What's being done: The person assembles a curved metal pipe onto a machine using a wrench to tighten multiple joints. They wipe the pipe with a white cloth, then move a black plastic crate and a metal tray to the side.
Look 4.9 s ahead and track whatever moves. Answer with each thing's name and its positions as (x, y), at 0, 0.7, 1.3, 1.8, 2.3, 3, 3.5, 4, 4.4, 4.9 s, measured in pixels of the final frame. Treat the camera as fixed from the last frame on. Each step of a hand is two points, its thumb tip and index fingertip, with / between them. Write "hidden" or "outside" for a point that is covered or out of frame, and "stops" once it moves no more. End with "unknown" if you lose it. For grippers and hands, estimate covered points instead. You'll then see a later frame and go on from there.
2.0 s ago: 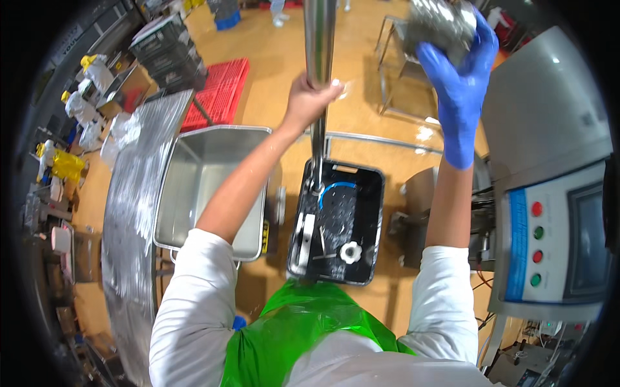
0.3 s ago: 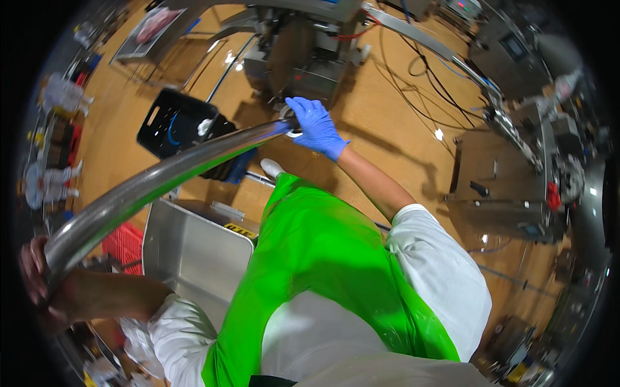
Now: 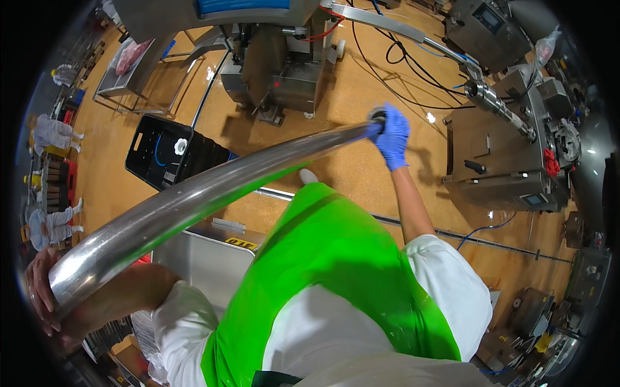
long stainless steel pipe: (218, 186) (363, 104) (360, 96) (370, 86) (367, 87) (372, 86) (373, 85) (357, 98) stops
steel coupling nut: (378, 122) (472, 104) (459, 72) (463, 68) (461, 68) (466, 69) stops
right hand: (373, 126)/(387, 103) (471, 123)/(454, 109) (463, 89)/(451, 85) (463, 90)/(452, 85) (464, 91)/(454, 86) (463, 90)/(459, 92) (469, 94)/(459, 91) (469, 96)/(461, 89) stops

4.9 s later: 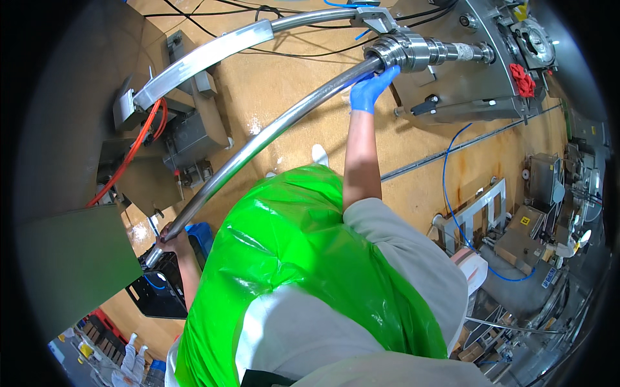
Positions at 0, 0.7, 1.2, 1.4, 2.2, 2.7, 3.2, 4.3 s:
long stainless steel pipe: (257, 144) (259, 144) (259, 148) (259, 145) (259, 145) (221, 156) (196, 171) hidden
steel coupling nut: (382, 57) (390, 58) (388, 58) (392, 56) (388, 56) (403, 63) (388, 54) (388, 54)
white plastic collar: hidden hidden hidden hidden hidden (160, 252) (160, 252) (163, 275)
left hand: (154, 235)/(162, 235) (156, 233)/(162, 235) (154, 241)/(160, 241) (155, 238)/(160, 237) (154, 237)/(159, 238) (156, 221)/(162, 209) (214, 299)/(219, 290) (198, 314)/(199, 308)
right hand: (399, 72)/(380, 56) (400, 70)/(378, 50) (396, 52)/(383, 50) (404, 66)/(382, 53) (397, 54)/(390, 51) (398, 47)/(386, 40) (242, 180)/(243, 180) (158, 292)/(159, 286)

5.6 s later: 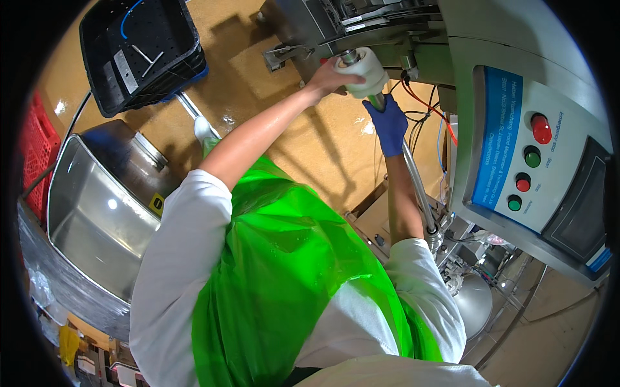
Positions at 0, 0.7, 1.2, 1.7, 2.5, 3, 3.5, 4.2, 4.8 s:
long stainless steel pipe: (411, 166) (429, 151) (415, 65) (418, 148) (418, 148) (418, 148) (418, 148) (418, 148) (414, 143)
white plastic collar: (362, 72) (397, 46) (411, 38) stops
steel hook wrench: hidden hidden hidden hidden hidden hidden hidden (437, 297) (459, 264)
left hand: (364, 77)/(352, 60) (408, 50)/(389, 45) (402, 54)/(364, 35) (287, 94)/(288, 90) (382, 191)/(380, 186) (380, 188)/(378, 183) (382, 216)/(379, 210) (421, 283)/(436, 277) (424, 239)/(442, 227)
right hand: (366, 101)/(381, 103) (396, 79)/(411, 79) (407, 64)/(421, 66) (371, 142)/(392, 131) (374, 258)/(370, 259) (397, 278)/(396, 279) (412, 288)/(411, 288) (445, 320)/(449, 313) (470, 278)/(461, 275)

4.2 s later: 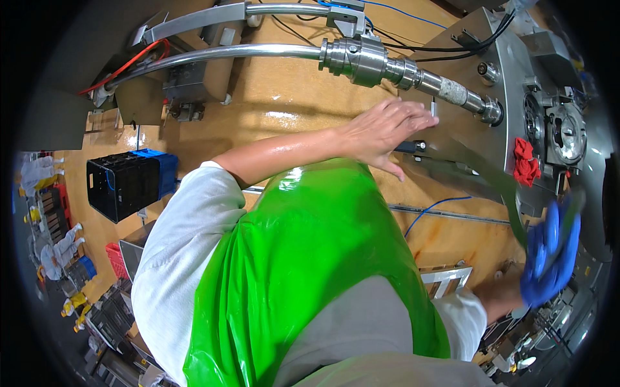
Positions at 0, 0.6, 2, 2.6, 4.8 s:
long stainless steel pipe: (213, 52) (211, 56) (223, 62) (228, 55) (248, 82)
steel coupling nut: (334, 55) (334, 55) (344, 64) (328, 54) (330, 56)
steel hook wrench: (496, 176) (320, 27) outside (356, 33) (342, 61)
left hand: (407, 168)/(429, 121) (330, 88)/(320, 41) (330, 77)/(333, 45) (322, 88)/(317, 71) (193, 80)/(188, 74)
right hand: (568, 250)/(571, 210) outside/(385, 25) unknown

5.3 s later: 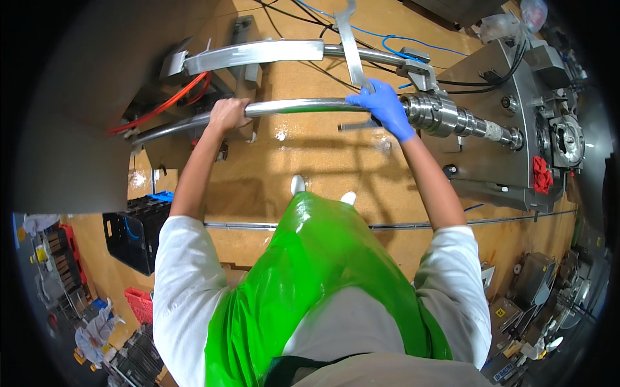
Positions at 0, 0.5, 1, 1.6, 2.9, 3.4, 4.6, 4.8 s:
long stainless steel pipe: (276, 106) (263, 114) (248, 117) (252, 108) (290, 102) stops
steel coupling nut: (412, 108) (412, 108) (412, 108) (412, 108) (412, 108) (411, 112) (417, 113) (433, 117)
steel hook wrench: (353, 58) (315, 79) (322, 72) (327, 68) (445, 135) (445, 117) (412, 160) (419, 167)
left hand: (249, 118)/(247, 108) (251, 121)/(248, 114) (139, 133)/(144, 132) (144, 117)/(148, 121) (268, 105)/(261, 98) (267, 105)/(262, 97) (268, 108)/(264, 97) (272, 109)/(268, 98)
right hand: (354, 97)/(362, 98) (337, 116)/(340, 101) (339, 116)/(344, 105) (339, 111)/(345, 101) (465, 167)/(474, 176) (473, 132)/(485, 137) (408, 196)/(413, 201) (412, 198)/(414, 202)

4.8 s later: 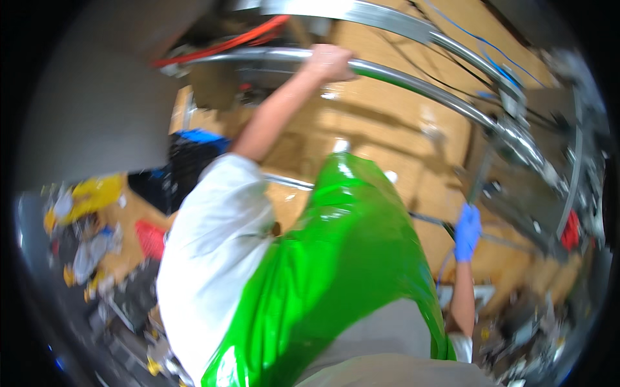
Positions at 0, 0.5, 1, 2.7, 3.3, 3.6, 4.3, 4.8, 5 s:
long stainless steel pipe: (368, 70) (358, 72) (365, 72) (353, 79) (358, 76) stops
steel coupling nut: (502, 131) (490, 124) (479, 120) (478, 132) (481, 123) (489, 124) (489, 123) (487, 124) (485, 126)
steel hook wrench: (480, 177) (475, 173) (465, 159) (457, 160) (467, 173) (488, 179) (488, 179) (480, 177) (475, 176)
left hand: (350, 75)/(346, 61) (344, 75)/(334, 65) (335, 72)/(336, 56) (285, 71)/(289, 49) (288, 65)/(285, 55) stops
right hand: (466, 205)/(466, 208) (464, 200)/(463, 208) (453, 186)/(451, 192) (434, 181)/(439, 175) (464, 205)/(462, 216) (487, 213)/(484, 225) (488, 214)/(486, 224) (474, 209)/(469, 219) (468, 207)/(464, 218)

